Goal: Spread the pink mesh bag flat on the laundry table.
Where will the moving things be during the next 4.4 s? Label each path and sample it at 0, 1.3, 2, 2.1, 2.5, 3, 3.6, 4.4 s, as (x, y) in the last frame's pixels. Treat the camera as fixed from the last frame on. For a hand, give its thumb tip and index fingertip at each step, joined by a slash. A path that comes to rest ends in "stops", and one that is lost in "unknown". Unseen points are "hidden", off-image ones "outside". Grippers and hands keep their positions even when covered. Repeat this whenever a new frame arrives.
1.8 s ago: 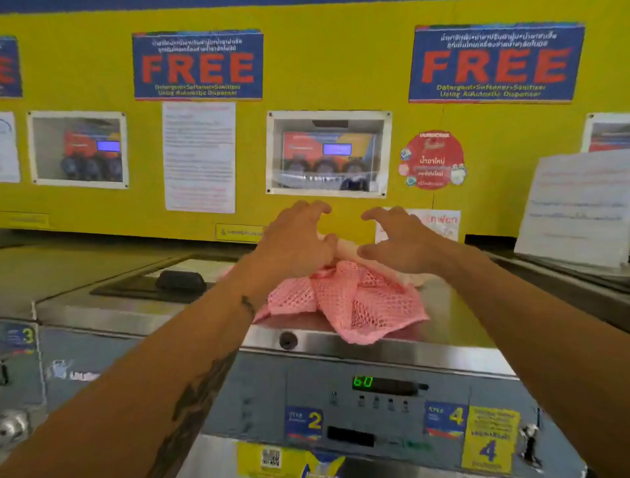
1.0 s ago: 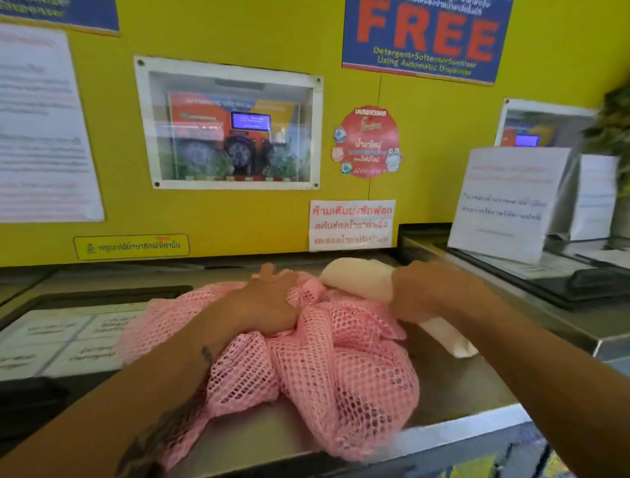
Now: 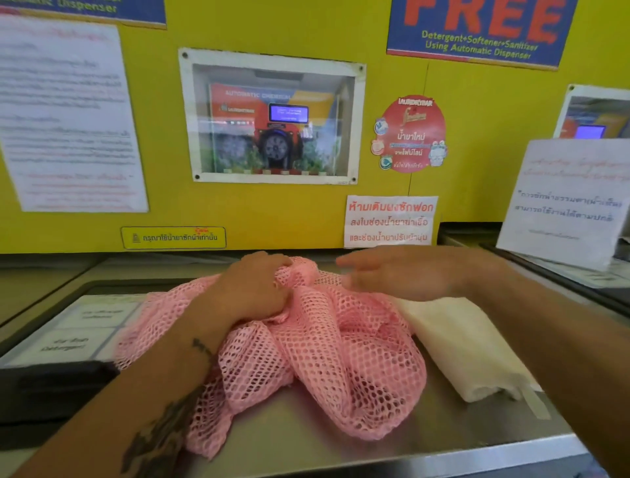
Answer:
pink mesh bag: (234, 357) (252, 347) (235, 346) (228, 337) (231, 316) (244, 301) (251, 320) (278, 348)
pink mesh bag: (354, 360) (447, 304) (440, 286) stops
left hand: (295, 287)/(293, 259) (324, 292)/(331, 274) (239, 317)/(241, 275) (214, 297)/(222, 263) (212, 235)/(219, 230) (186, 289)/(205, 276) (183, 290)/(198, 274) (243, 326)/(247, 285)
right hand: (339, 277)/(334, 258) (428, 296)/(427, 258) (280, 319)/(283, 275) (286, 318)/(288, 265) (302, 297)/(289, 257) (319, 292)/(304, 261) (322, 297)/(308, 272) (276, 313)/(281, 270)

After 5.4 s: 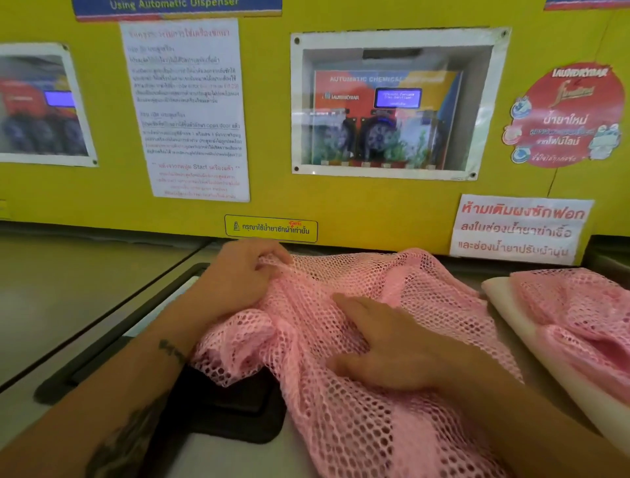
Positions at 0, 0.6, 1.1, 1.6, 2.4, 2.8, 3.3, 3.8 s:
pink mesh bag: (349, 340) (351, 348) (311, 331) (335, 345) (323, 311) (277, 325) (268, 358) (271, 364)
left hand: (277, 269)/(294, 262) (275, 311)/(280, 292) (250, 264)/(256, 205) (259, 296)/(269, 270) (249, 288)/(257, 263) (232, 272)/(235, 259) (220, 319)/(221, 294) (195, 276)/(200, 266)
right hand: (326, 354)/(332, 288) (385, 382)/(351, 306) (359, 343)/(342, 311) (303, 326)/(297, 291) (214, 375)/(210, 313) (252, 382)/(230, 366) (233, 360)/(249, 313) (262, 298)/(270, 272)

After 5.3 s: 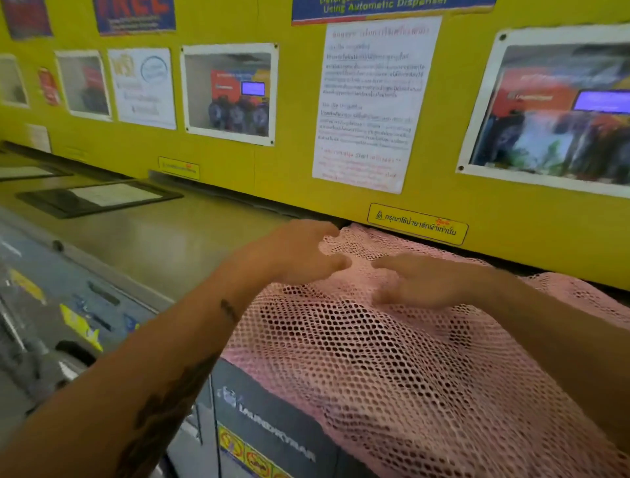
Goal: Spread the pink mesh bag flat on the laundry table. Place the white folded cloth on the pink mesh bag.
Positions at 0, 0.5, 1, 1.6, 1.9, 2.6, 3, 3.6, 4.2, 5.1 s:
pink mesh bag: (404, 355) (418, 380) (439, 388) (501, 396) (530, 387) (318, 363) stops
pink mesh bag: outside outside outside outside outside outside outside (597, 369) (534, 343) (477, 350)
left hand: (352, 260)/(340, 230) (334, 294)/(316, 260) outside/(629, 312) outside/(608, 340) outside outside (515, 252)/(521, 261) (519, 248)/(503, 204) (447, 226)/(445, 204) (390, 237)/(397, 224)
right hand: (363, 292)/(362, 257) (390, 333)/(372, 273) outside/(625, 321) outside outside outside outside/(627, 258) (575, 205)/(563, 163) (494, 215)/(478, 189) (498, 308)/(475, 279)

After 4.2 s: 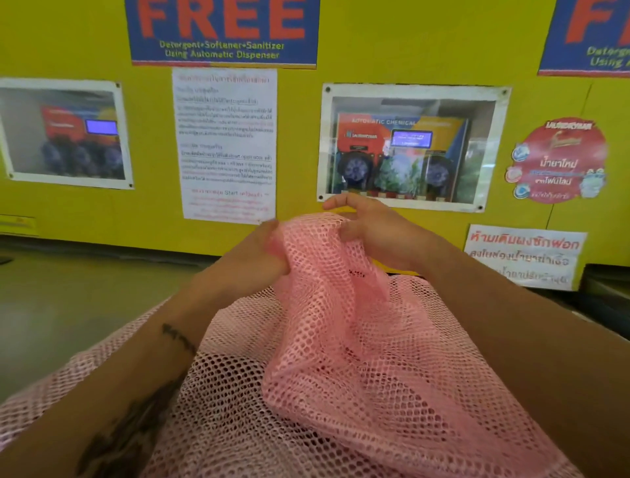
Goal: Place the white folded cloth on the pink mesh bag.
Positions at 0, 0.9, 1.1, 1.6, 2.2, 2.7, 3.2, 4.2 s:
pink mesh bag: (369, 355) (338, 370) (351, 351) (380, 373) (429, 399) (422, 403) (444, 419) (352, 396)
left hand: (300, 257)/(300, 236) (256, 275)/(263, 260) (189, 238)/(213, 212) (320, 288)/(321, 281) (370, 327)/(374, 330) (395, 393)/(389, 392) (421, 407)/(444, 429) (215, 303)/(219, 288)
right hand: (338, 241)/(323, 219) (363, 319)/(343, 297) (411, 275)/(397, 265) (448, 318)/(433, 305) (466, 288)/(452, 285) (399, 306)/(402, 315) (453, 292)/(465, 300) (365, 306)/(376, 299)

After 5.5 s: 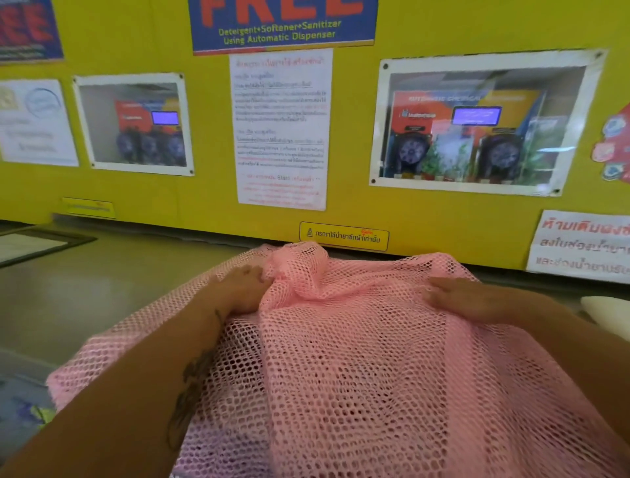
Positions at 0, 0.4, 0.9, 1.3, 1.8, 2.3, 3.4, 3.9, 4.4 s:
pink mesh bag: (384, 365) (389, 375) (385, 381) (389, 382) (394, 393) (344, 366) (291, 332) (280, 361) (346, 387)
left hand: (282, 276)/(261, 262) (270, 275)/(252, 268) (302, 277)/(298, 260) (270, 246)/(278, 215) (229, 311)/(171, 311) (303, 292)/(306, 294) (88, 241)/(119, 212) (97, 351)/(107, 321) (231, 274)/(239, 255)
right hand: (418, 292)/(424, 279) (437, 300)/(446, 280) (470, 303)/(453, 292) (506, 299)/(507, 302) (435, 292)/(411, 289) (305, 230)/(289, 232) (275, 235)/(269, 223) (259, 280)/(262, 272) (319, 266)/(310, 257)

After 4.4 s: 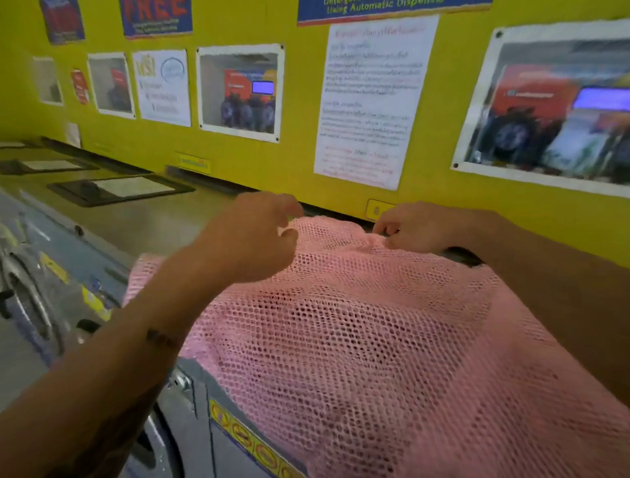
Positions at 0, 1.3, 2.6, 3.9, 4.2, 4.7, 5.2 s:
pink mesh bag: (148, 274) (148, 274) (344, 369) (256, 308) (297, 314) (333, 318) (447, 298)
pink mesh bag: (384, 355) (471, 394) (399, 345) (275, 304) (318, 313) (347, 319) (453, 296)
left hand: (298, 228)/(307, 213) outside (385, 345)/(432, 311) (297, 254)/(295, 242) (316, 262)/(319, 249) (404, 226)/(412, 224) outside
right hand: (379, 240)/(372, 232) (575, 279)/(581, 281) (464, 207)/(475, 213) (320, 258)/(334, 240) (375, 262)/(383, 246) (497, 266)/(482, 240) outside

